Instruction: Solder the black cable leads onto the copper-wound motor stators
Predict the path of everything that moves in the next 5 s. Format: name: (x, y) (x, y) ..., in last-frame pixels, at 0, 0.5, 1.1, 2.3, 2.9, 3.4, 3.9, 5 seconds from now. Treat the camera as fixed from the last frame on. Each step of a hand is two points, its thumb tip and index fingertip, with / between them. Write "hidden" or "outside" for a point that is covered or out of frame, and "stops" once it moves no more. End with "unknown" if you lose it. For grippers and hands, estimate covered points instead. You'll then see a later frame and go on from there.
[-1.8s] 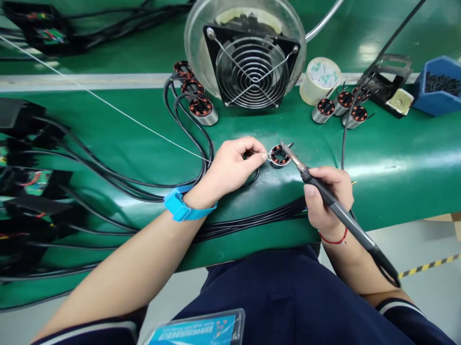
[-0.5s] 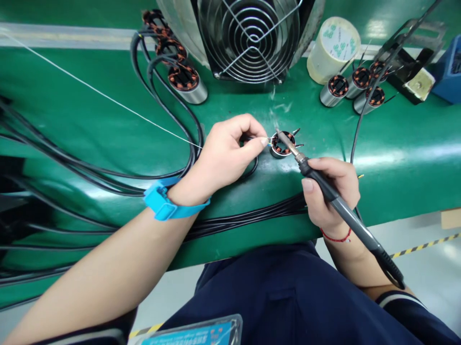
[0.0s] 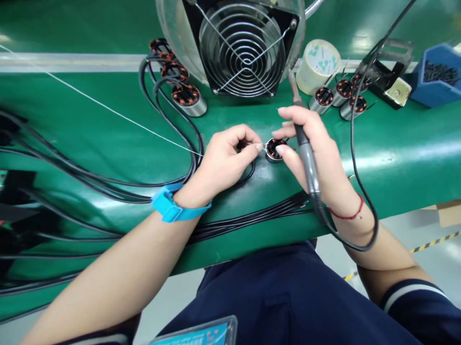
soldering iron: (305, 149) (300, 150) (298, 151) (293, 153) (293, 155) (290, 154) (312, 148) (329, 203)
black cable with colored leads: (249, 176) (250, 177) (251, 178) (251, 179) (250, 180) (248, 178) (246, 182) (240, 186)
silver solder wire: (144, 127) (142, 128) (138, 100) (146, 87) (151, 93) (146, 93) (142, 94) (170, 125)
left hand: (260, 146)/(259, 150) (260, 142)/(260, 149) (268, 143)/(254, 146) (262, 145)/(260, 152) (258, 151)/(261, 153) (261, 150)/(256, 153) (262, 150)/(259, 154) (263, 158)/(262, 164)
right hand: (282, 147)/(274, 120) (277, 150)/(275, 123) (274, 147)/(278, 119) (271, 149)/(271, 119) (271, 151)/(271, 123) (279, 151)/(268, 122) (291, 152)/(287, 119) (305, 188)/(309, 166)

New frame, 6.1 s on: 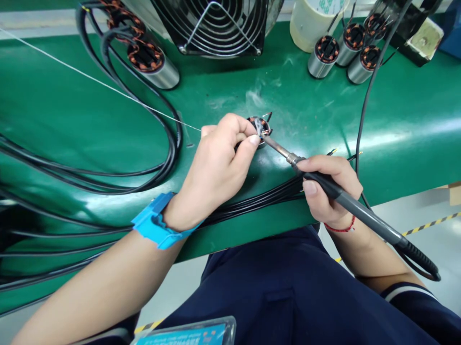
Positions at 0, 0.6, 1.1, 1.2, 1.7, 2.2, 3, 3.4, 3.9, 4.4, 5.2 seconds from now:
soldering iron: (343, 197) (342, 196) (323, 133) (310, 125) (301, 129) (293, 136) (303, 118) (308, 117) (300, 117) (301, 126) (337, 182)
black cable with colored leads: hidden hidden (232, 169) (234, 170) (241, 169) (248, 169) (248, 171) (247, 172) (243, 174) (240, 175) (239, 177)
silver solder wire: (144, 104) (150, 109) (147, 105) (142, 105) (134, 97) (122, 74) (99, 41) (102, 12) (96, 53) (109, 57) (123, 64)
left hand: (257, 138)/(253, 144) (258, 134)/(249, 143) (256, 134)/(250, 143) (256, 134)/(250, 142) (255, 131)/(250, 141) (250, 128)/(248, 131) (258, 120)/(254, 130) (260, 127)/(261, 133) (247, 123)/(250, 128) (249, 129)/(252, 135) (250, 126)/(252, 133)
right hand: (306, 181)/(292, 169) (306, 180)/(295, 165) (287, 123)/(274, 88) (282, 130)/(273, 84) (276, 130)/(273, 89) (270, 129)/(257, 92) (253, 124)/(263, 67) (268, 123)/(272, 66) (276, 123)/(278, 73) (273, 124)/(272, 84) (305, 169)/(300, 156)

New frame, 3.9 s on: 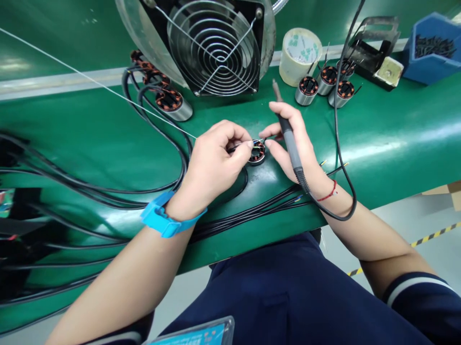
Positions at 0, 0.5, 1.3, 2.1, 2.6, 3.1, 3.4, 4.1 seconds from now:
soldering iron: (289, 138) (290, 145) (315, 190) (309, 178) (293, 140) (289, 142) (286, 151) (291, 150)
copper-wound motor stator: (256, 152) (256, 152) (256, 152) (256, 152) (256, 152) (254, 155) (258, 164) (261, 162)
silver solder wire: (140, 107) (148, 108) (155, 111) (153, 112) (147, 109) (137, 104) (133, 97) (138, 98)
left hand: (246, 145)/(248, 148) (248, 149)/(250, 154) (248, 147)/(251, 152) (249, 145)/(250, 150) (251, 145)/(252, 150) (251, 153)/(251, 152) stops
right hand: (269, 144)/(268, 108) (267, 145)/(265, 115) (292, 180)/(286, 171) (284, 173)/(283, 148) (269, 151)/(266, 118) (262, 152)/(262, 126) (260, 168)/(259, 141) (264, 162)/(262, 126)

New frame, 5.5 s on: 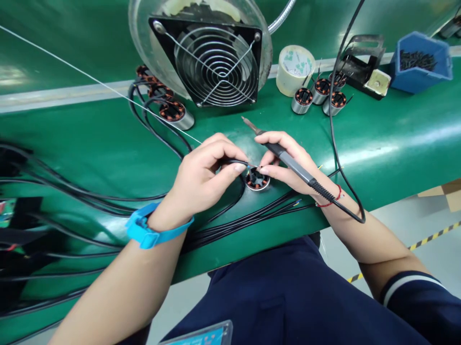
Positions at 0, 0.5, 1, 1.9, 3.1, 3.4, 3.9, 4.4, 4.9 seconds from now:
soldering iron: (285, 157) (280, 158) (274, 164) (287, 155) (275, 163) (276, 160) (285, 162) (309, 151) (310, 151)
copper-wound motor stator: (257, 178) (256, 178) (259, 176) (260, 158) (251, 167) (251, 164) (257, 171) (159, 104) (149, 91)
black cable with colored leads: (238, 198) (239, 198) (241, 197) (229, 198) (237, 202) (237, 203) (235, 205) (178, 204) (168, 203)
silver solder wire: (144, 108) (150, 110) (157, 117) (135, 122) (134, 119) (131, 123) (124, 117) outside outside
left hand: (244, 163)/(246, 165) (249, 166)/(249, 168) (248, 163)/(248, 165) (240, 152)/(246, 158) (243, 157)/(241, 165) (241, 155)/(241, 163) (250, 164)/(248, 171) (159, 112)/(163, 111) (173, 117)/(172, 88)
right hand: (257, 171)/(255, 142) (253, 171)/(250, 143) (252, 168)/(245, 147) (263, 157)/(259, 131) (253, 162)/(245, 145) (258, 163)/(251, 137) (258, 160)/(260, 134) (287, 148)/(287, 127) (290, 146)/(287, 128)

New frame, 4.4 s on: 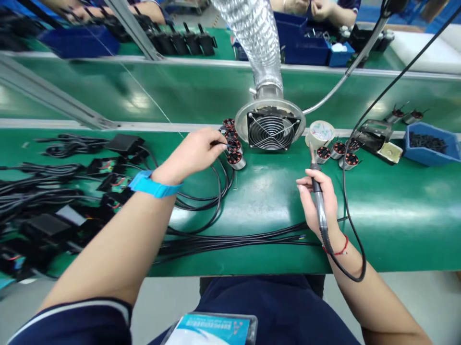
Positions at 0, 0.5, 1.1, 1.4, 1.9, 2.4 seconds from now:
copper-wound motor stator: (232, 147) (230, 140) (231, 144) (228, 140) (220, 135) (220, 135)
black cable with colored leads: (218, 208) (213, 206) (213, 207) (208, 204) (209, 198) (209, 198)
silver solder wire: (158, 107) (143, 91) (155, 111) (141, 97) (162, 108) (153, 108)
left hand: (226, 147)/(227, 146) (232, 151)/(236, 134) (233, 152)/(232, 156) (228, 146)/(229, 147) (235, 141)/(237, 124) (234, 126)/(232, 125)

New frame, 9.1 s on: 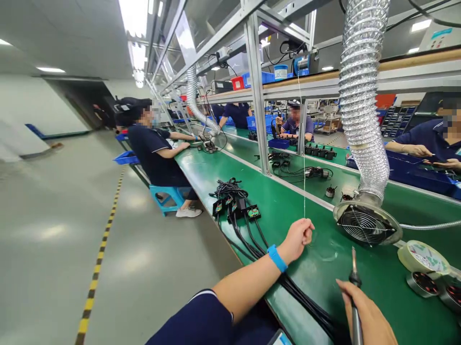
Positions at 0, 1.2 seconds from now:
soldering iron: (356, 314) (359, 326)
silver solder wire: (304, 187) (292, 216)
left hand: (312, 217)/(314, 228) (329, 297)/(322, 303)

